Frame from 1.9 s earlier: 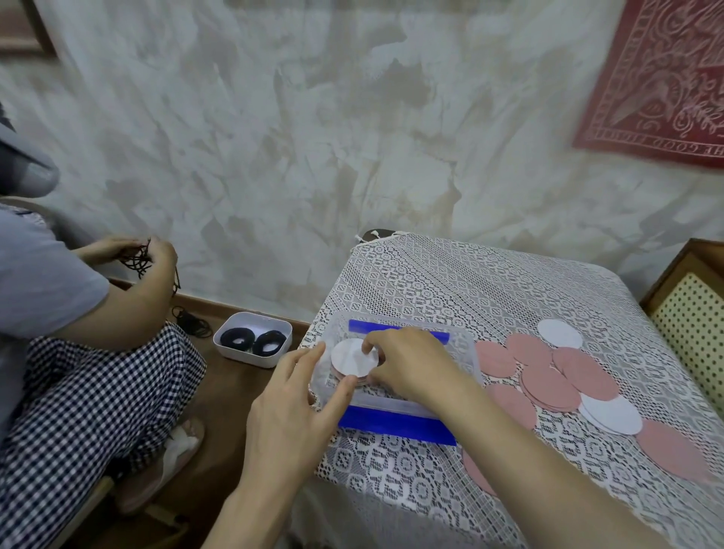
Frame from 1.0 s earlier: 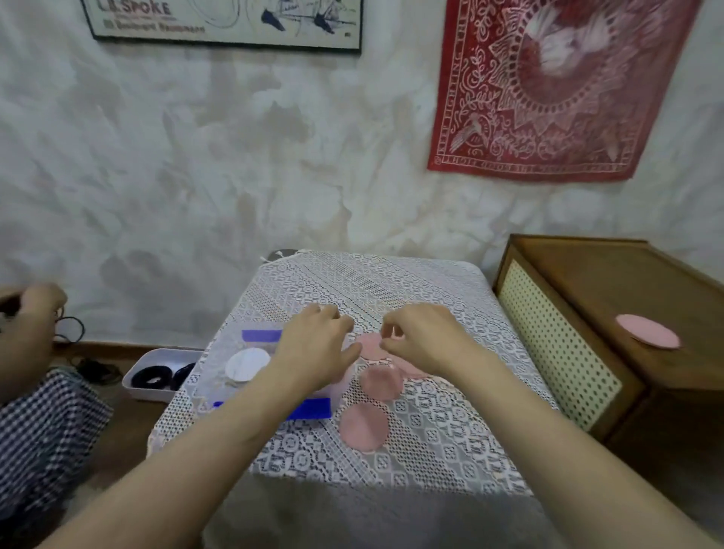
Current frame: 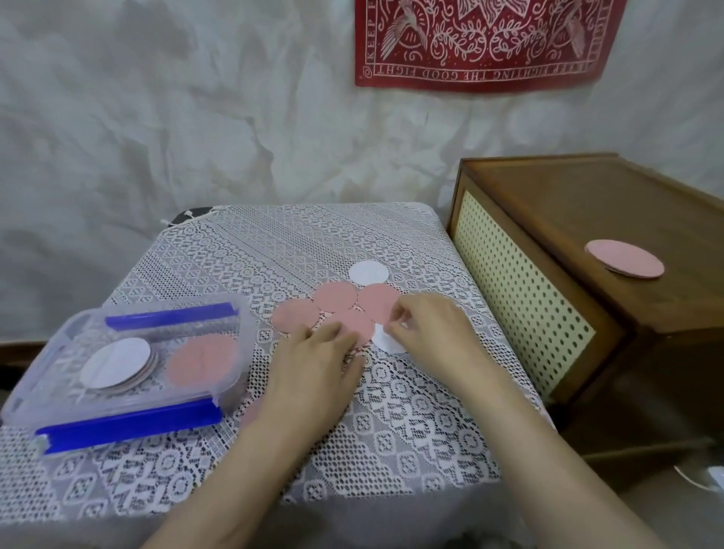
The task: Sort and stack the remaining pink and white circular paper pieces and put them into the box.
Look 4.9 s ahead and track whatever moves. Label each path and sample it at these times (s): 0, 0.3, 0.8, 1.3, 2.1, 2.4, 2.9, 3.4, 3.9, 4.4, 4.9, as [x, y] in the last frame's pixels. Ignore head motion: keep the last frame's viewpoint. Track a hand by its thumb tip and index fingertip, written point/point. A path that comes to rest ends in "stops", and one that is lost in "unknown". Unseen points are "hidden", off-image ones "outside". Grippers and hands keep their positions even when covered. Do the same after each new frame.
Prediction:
pink paper circle: [352, 326] [344, 335] [350, 379] [345, 383] [341, 378] hidden hidden hidden hidden hidden hidden
pink paper circle: hidden hidden [339, 331] [339, 330] [382, 338] [348, 382] [338, 382] [338, 380] hidden hidden hidden
pink paper circle: hidden hidden hidden hidden [339, 336] [339, 336] [341, 334] [370, 334] [354, 367] [358, 372] [356, 366]
left hand: [362, 352]/[357, 340] [342, 360]/[341, 367] [335, 362]/[332, 334] [324, 357]/[317, 364] [314, 358]/[323, 349] [323, 355]/[337, 348] [320, 363]/[328, 339] [318, 360]/[332, 348] [343, 365]/[354, 339] [341, 364]/[358, 342] [339, 356]/[349, 351]
right hand: [382, 321]/[390, 320] [346, 355]/[358, 341] [353, 355]/[353, 356] [336, 342]/[351, 321] [394, 320]/[400, 325] [353, 357]/[358, 360] [343, 344]/[360, 325] [380, 331]/[384, 333] [367, 361]/[369, 360] [377, 358]/[371, 356] [372, 351]/[368, 349]

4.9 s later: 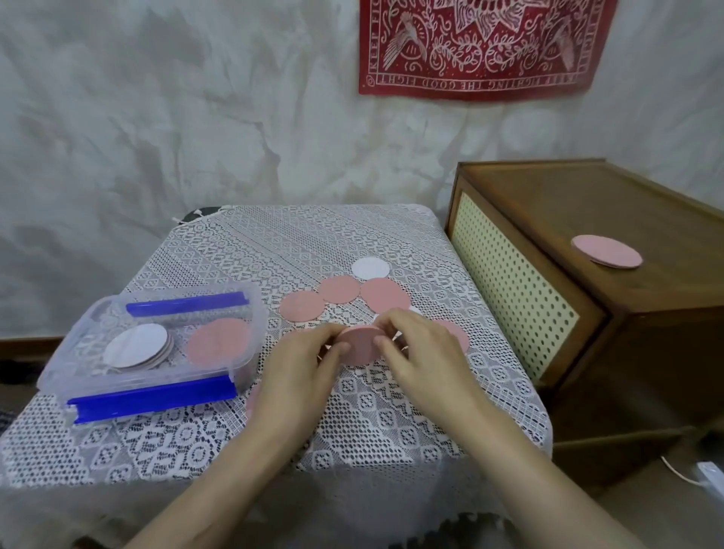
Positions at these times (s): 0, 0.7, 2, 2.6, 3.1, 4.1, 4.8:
pink paper circle: [361, 346] [347, 360] [134, 334] [123, 342] [127, 339] hidden [134, 343]
left hand: [345, 339]/[354, 334] [330, 356]/[332, 341] [97, 358]/[57, 316] [79, 360]/[54, 315] [89, 358]/[55, 314] [176, 298]/[159, 292] [377, 335]/[361, 331]
right hand: [375, 334]/[372, 332] [364, 347]/[357, 344] [154, 317]/[149, 311] [128, 361]/[146, 329] [143, 352]/[143, 327] [202, 298]/[218, 293] [407, 327]/[411, 313]

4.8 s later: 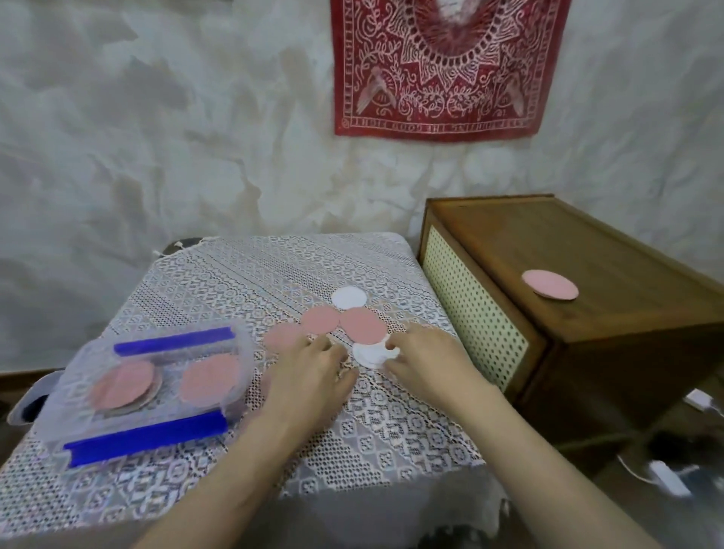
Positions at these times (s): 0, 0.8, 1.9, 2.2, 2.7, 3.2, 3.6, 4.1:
pink paper circle: [363, 325] [361, 327] [346, 388] [339, 389] [334, 384] hidden hidden hidden
white paper circle: [373, 352] [373, 352] [373, 352] [372, 350] [369, 352] [333, 390] [304, 417] [301, 414]
pink paper circle: [269, 380] [269, 380] [269, 380] [269, 380] [269, 380] [269, 380] [269, 380] [326, 378]
left hand: [357, 365]/[341, 361] [351, 373]/[345, 368] [334, 376]/[325, 391] [323, 373]/[322, 387] [314, 373]/[319, 374] [324, 378]/[327, 364] [292, 402]/[298, 385] [291, 399]/[295, 379]
right hand: [383, 357]/[386, 343] [362, 344]/[367, 346] [354, 363]/[360, 382] [371, 358]/[386, 341] [379, 344]/[378, 346] [337, 375]/[342, 377] [324, 362]/[306, 363] [349, 364]/[334, 367]

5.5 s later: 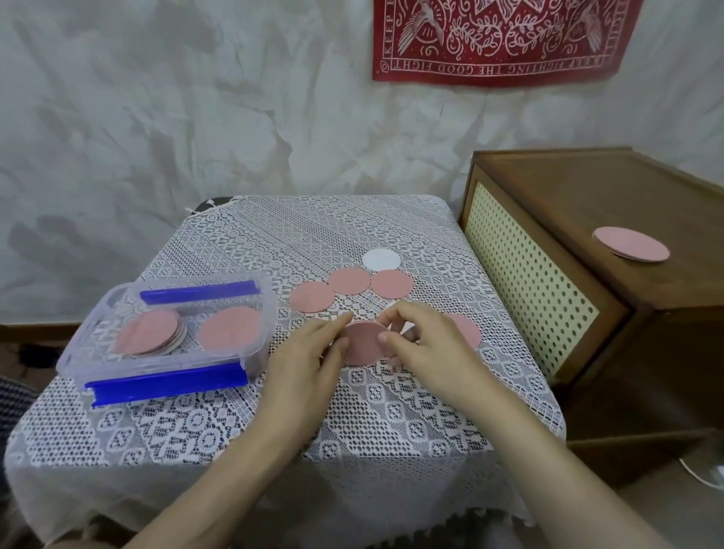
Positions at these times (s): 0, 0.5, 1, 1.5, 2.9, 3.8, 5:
pink paper circle: [364, 343] [362, 338] [352, 361] [209, 327] [120, 326] [131, 321] hidden
left hand: [344, 338]/[353, 307] [343, 334]/[352, 332] [307, 379]/[305, 352] [123, 356]/[108, 356] [96, 350]/[75, 314] [91, 351]/[76, 314] [229, 281]/[219, 263]
right hand: [380, 332]/[378, 331] [376, 323]/[376, 324] [372, 344]/[366, 339] [248, 315]/[244, 311] [135, 338]/[158, 308] [158, 346]/[157, 304] [257, 282]/[269, 278]

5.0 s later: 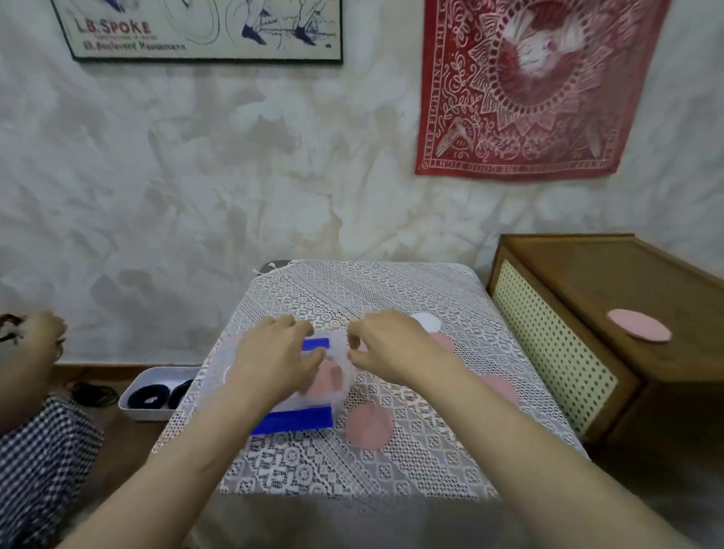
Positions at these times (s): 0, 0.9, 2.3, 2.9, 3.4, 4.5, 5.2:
pink paper circle: [369, 426] [369, 426] [433, 412] [408, 420] hidden hidden hidden
white paper circle: [453, 376] [453, 376] [437, 389] [439, 388] [391, 434] [403, 424] hidden
pink paper circle: [500, 389] hidden hidden hidden hidden [438, 391] [417, 397]
left hand: [323, 344]/[311, 327] [463, 383]/[452, 367] [427, 396]/[420, 409] [399, 400]/[404, 406] [381, 424]/[394, 416] [389, 409]/[402, 397] [418, 389]/[422, 379]
right hand: [348, 346]/[354, 342] [471, 379]/[469, 378] [446, 379]/[441, 383] [450, 374]/[452, 371] [395, 406]/[405, 410] [447, 377]/[445, 386] [429, 386]/[428, 383]

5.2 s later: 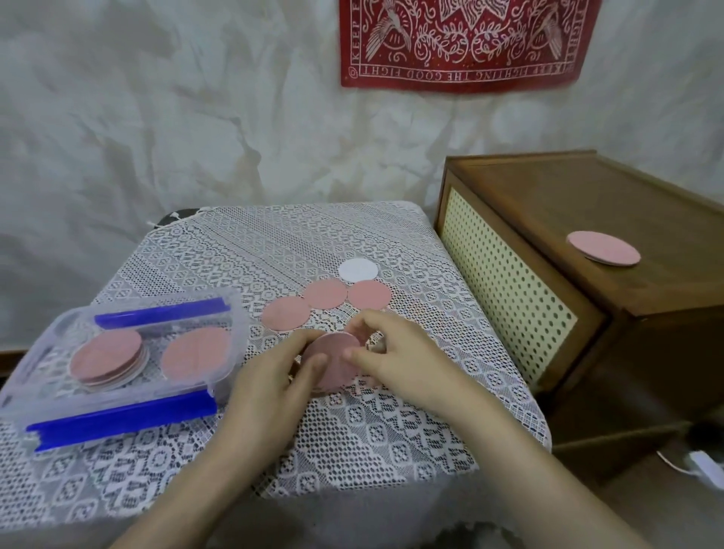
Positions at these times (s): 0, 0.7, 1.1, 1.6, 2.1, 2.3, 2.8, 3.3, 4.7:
pink paper circle: [333, 361] [332, 352] [334, 353] [331, 366] [283, 382] [218, 376] [114, 338] [106, 354] [100, 350]
left hand: [328, 353]/[335, 338] [314, 351]/[323, 350] [317, 351]/[322, 354] [311, 365]/[312, 361] [216, 417]/[217, 418] [139, 413]/[137, 414] [8, 384]/outside [16, 360]/[25, 332] [19, 368]/[29, 333]
right hand: [345, 347]/[343, 343] [355, 341]/[348, 341] [354, 343]/[352, 345] [356, 356]/[347, 351] [309, 370]/[300, 359] [248, 359]/[239, 347] [149, 325]/[138, 315] [130, 331]/[121, 338] [108, 367]/[116, 334]

